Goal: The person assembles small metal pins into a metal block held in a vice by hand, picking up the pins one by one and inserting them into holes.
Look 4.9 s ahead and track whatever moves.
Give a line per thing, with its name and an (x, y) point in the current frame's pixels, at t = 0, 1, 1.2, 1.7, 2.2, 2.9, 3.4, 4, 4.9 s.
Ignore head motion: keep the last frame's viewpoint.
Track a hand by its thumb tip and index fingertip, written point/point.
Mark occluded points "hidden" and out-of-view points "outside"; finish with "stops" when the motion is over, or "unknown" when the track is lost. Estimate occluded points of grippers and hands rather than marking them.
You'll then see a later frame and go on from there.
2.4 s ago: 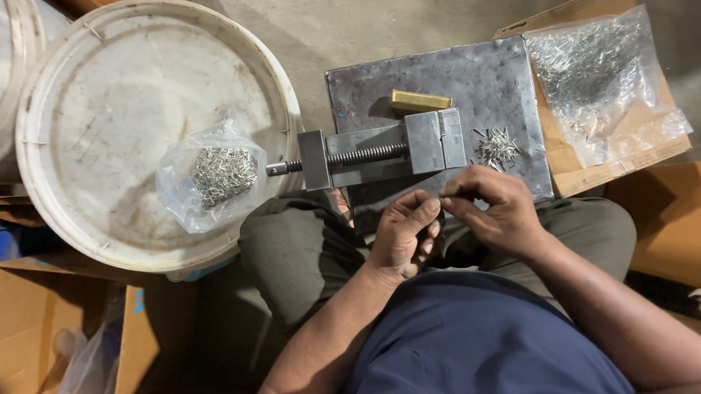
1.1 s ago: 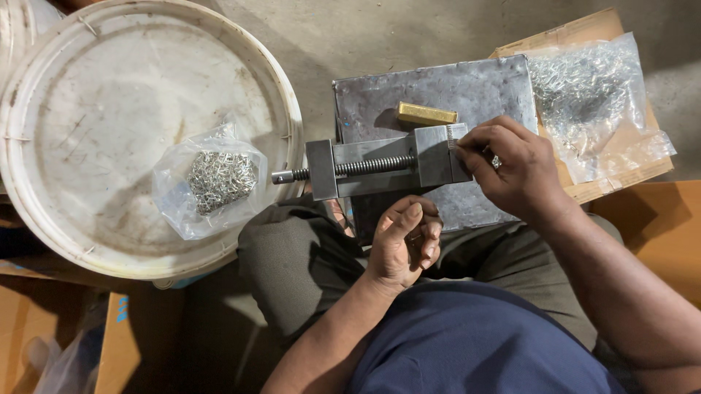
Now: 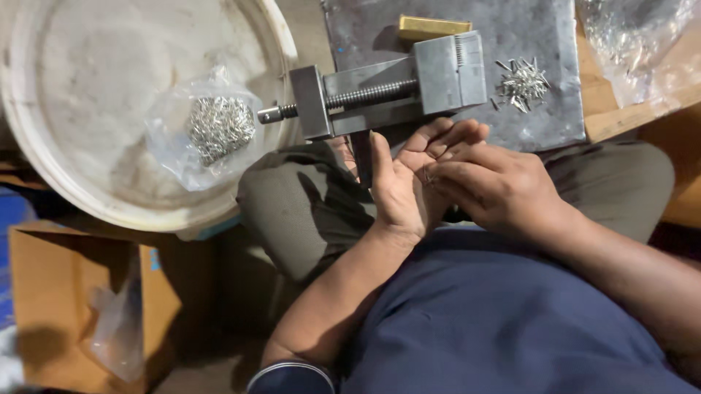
small silver metal pin: hidden hidden hidden hidden (509, 121) (506, 144) (498, 152) (471, 80) (468, 92)
left hand: (369, 134)/(448, 128) (516, 54)/(529, 46) (541, 70)/(540, 31) (515, 164)/(506, 143) (483, 160)/(475, 150) (498, 149)/(504, 125) (493, 165)/(496, 160) (464, 143)/(469, 121) (464, 152)/(467, 127)
right hand: (440, 189)/(435, 170) (545, 146)/(551, 135) (548, 135)/(550, 125) (528, 131)/(534, 117) (509, 151)/(514, 127) (517, 164)/(519, 153) (507, 155)/(505, 146) (482, 91)/(484, 78) (544, 105)/(547, 94)

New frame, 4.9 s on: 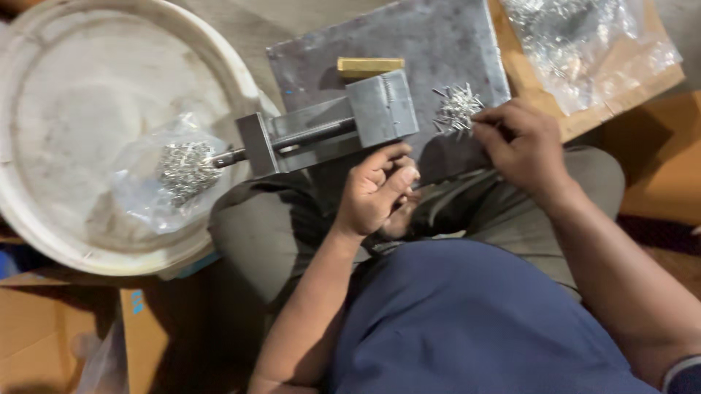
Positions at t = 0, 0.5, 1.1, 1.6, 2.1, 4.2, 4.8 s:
small silver metal pin: hidden hidden hidden (443, 130) (441, 136) (396, 117) (396, 117)
left hand: (408, 175)/(411, 151) (415, 177)/(415, 157) (433, 177)/(428, 158) (434, 175)/(427, 154) (443, 163)/(429, 135) (421, 175)/(417, 164) (428, 174)/(421, 164)
right hand: (475, 126)/(476, 116) (464, 133)/(466, 127) (459, 140)/(464, 127) (451, 133)/(456, 128) (459, 135)/(455, 139) (553, 337)/(545, 320) (456, 150)/(460, 139)

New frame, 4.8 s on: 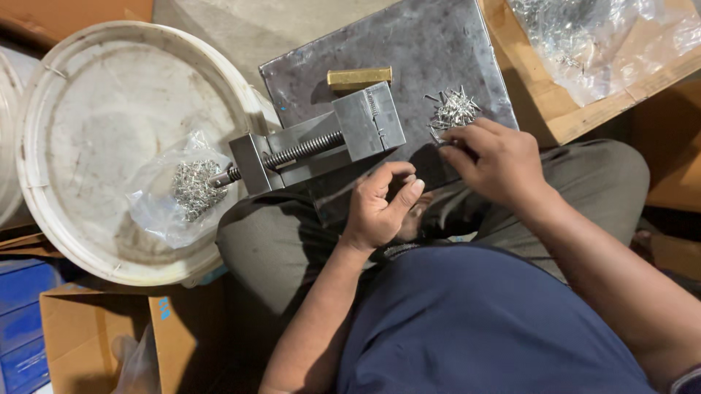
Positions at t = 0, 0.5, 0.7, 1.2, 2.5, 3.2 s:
small silver metal pin: (437, 138) (437, 149) (434, 161) (425, 166) (400, 168) hidden
left hand: (419, 183)/(413, 173) (425, 177)/(419, 147) (428, 175)/(425, 151) (423, 176)/(421, 168) (397, 173)/(404, 175) (395, 181)/(398, 195)
right hand: (451, 155)/(455, 144) (446, 151)/(450, 152) (446, 151)/(444, 158) (439, 155)/(434, 163) (411, 172)/(408, 176) (415, 188)/(415, 180)

